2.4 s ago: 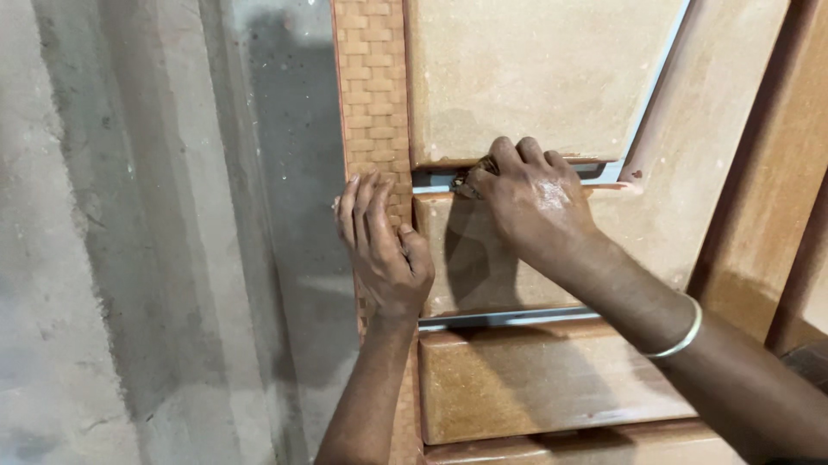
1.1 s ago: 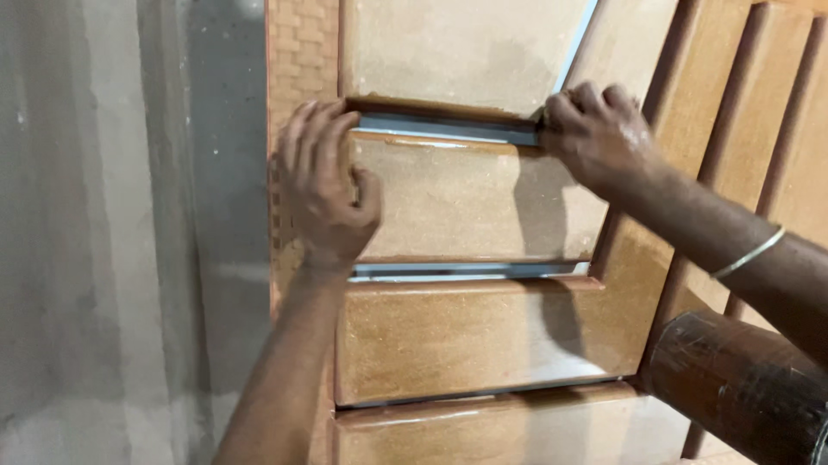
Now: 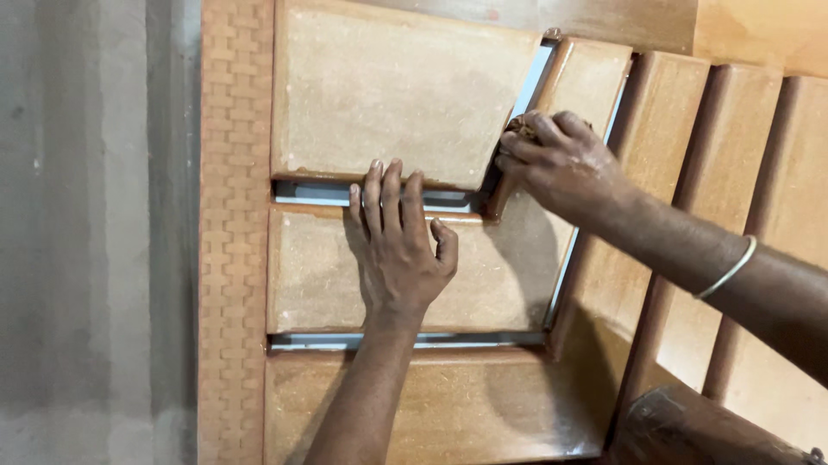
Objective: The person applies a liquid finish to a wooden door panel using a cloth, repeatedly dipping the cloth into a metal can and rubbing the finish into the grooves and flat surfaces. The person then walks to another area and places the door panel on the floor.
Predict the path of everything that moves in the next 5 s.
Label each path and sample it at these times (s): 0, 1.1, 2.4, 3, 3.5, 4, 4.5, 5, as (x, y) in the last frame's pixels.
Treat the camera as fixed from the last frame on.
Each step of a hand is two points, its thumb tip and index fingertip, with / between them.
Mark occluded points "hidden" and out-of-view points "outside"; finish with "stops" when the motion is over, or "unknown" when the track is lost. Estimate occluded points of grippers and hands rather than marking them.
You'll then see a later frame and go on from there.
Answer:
brown stained cloth: (521, 129) (490, 191) (469, 182) (400, 169) (342, 158) (293, 4) (501, 36) (483, 24)
left hand: (430, 226)/(413, 175) (433, 224)/(415, 173) (425, 218)/(400, 169) (425, 224)/(406, 171) (236, 180)/(205, 136) (235, 164)/(215, 124) (237, 162)/(220, 125) (238, 162)/(223, 124)
right hand: (559, 173)/(515, 152) (538, 175)/(493, 155) (475, 191)/(485, 172) unknown

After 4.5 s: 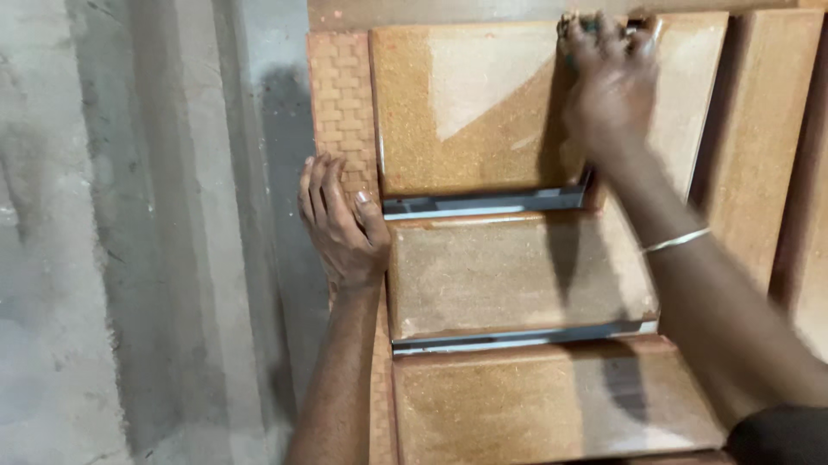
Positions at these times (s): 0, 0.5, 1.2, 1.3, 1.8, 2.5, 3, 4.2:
brown stained cloth: (589, 28) (569, 19) outside outside (592, 203) outside hidden (685, 70)
left hand: (359, 190)/(339, 158) (361, 189)/(341, 157) (367, 188)/(341, 160) (368, 188)/(342, 162) (371, 185)/(342, 160) (372, 183)/(339, 158) (374, 180)/(343, 157) (542, 264)/(525, 220)
right hand: (586, 89)/(563, 37) (569, 90)/(546, 25) (631, 23)/outside (686, 21)/outside (649, 255)/(586, 203) (667, 1)/outside outside (711, 119)/(680, 69)

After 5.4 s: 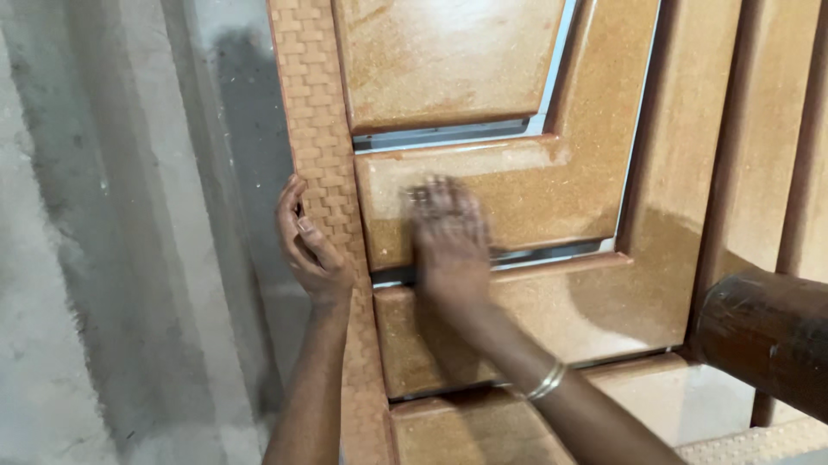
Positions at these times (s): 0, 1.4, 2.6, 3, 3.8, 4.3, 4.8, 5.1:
brown stained cloth: (427, 198) (394, 207) (543, 204) (628, 396) outside outside outside outside
left hand: (300, 216)/(295, 181) (288, 224)/(287, 185) (503, 266)/(489, 224) (492, 362)/(487, 335) outside outside outside (809, 446)/(776, 462)
right hand: (451, 240)/(423, 185) (390, 249)/(355, 214) (571, 247)/(540, 206) (659, 415)/(641, 374) outside outside outside outside

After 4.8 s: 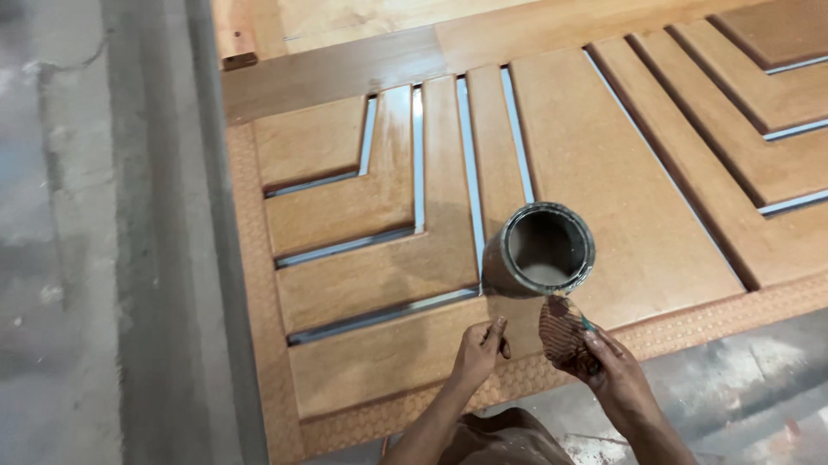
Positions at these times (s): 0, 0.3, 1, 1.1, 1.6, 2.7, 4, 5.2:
brown stained cloth: (567, 333) (588, 319) (636, 284) (644, 291) (705, 329) outside hidden hidden
open metal can: (541, 252) (541, 252) (531, 253) (526, 254) (614, 303) outside outside hidden
left hand: (505, 320)/(506, 349) (508, 297)/(508, 320) (529, 272)/(498, 266) (528, 275)/(499, 263) (604, 325)/(575, 303) outside outside outside
right hand: (594, 336)/(575, 325) (616, 315)/(598, 308) (673, 269)/(642, 257) (685, 275)/(653, 265) (754, 327)/(727, 309) outside outside outside

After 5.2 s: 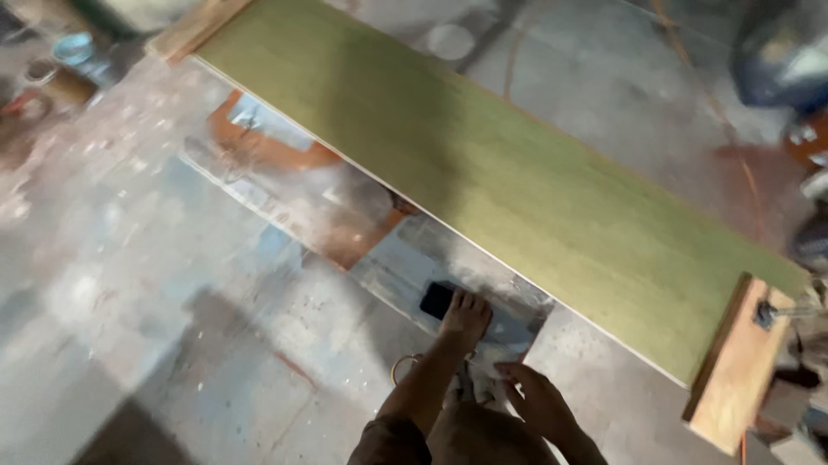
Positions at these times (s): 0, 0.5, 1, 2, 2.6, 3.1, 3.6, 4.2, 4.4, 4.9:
black smartphone: (446, 302) (376, 345) outside hidden hidden hidden hidden hidden outside hidden
long narrow wooden panel with green back: (485, 181) (485, 181) (485, 181) (485, 181) (485, 181) (485, 181) (485, 181) (485, 181) (485, 181) (339, 69)
left hand: (475, 328)/(486, 296) (404, 340)/(377, 321) (112, 447)/(89, 459) (15, 353)/(21, 358) (5, 67)/(16, 79) outside outside outside outside (293, 0)/(305, 5)
right hand: (505, 383)/(499, 364) (397, 324)/(391, 315) (173, 443)/(180, 434) (7, 316)/(20, 310) (118, 119)/(130, 120) outside/(155, 11) outside outside outside/(191, 9) (199, 55)/(193, 89)

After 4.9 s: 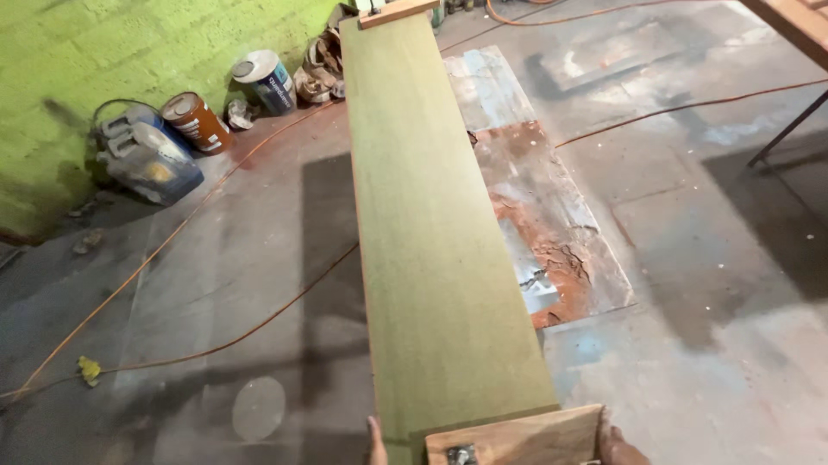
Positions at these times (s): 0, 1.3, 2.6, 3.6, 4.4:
long narrow wooden panel with green back: (433, 220) (508, 167) (559, 146) (526, 129) (522, 132)
left hand: (396, 400)/(385, 403) (580, 408)/(538, 419) (712, 293)/(676, 283) (609, 165)/(610, 165) (535, 41)/(535, 45)
right hand: (558, 422)/(590, 388) (590, 363)/(586, 368) (591, 100)/(599, 118) (564, 60)/(563, 88) outside

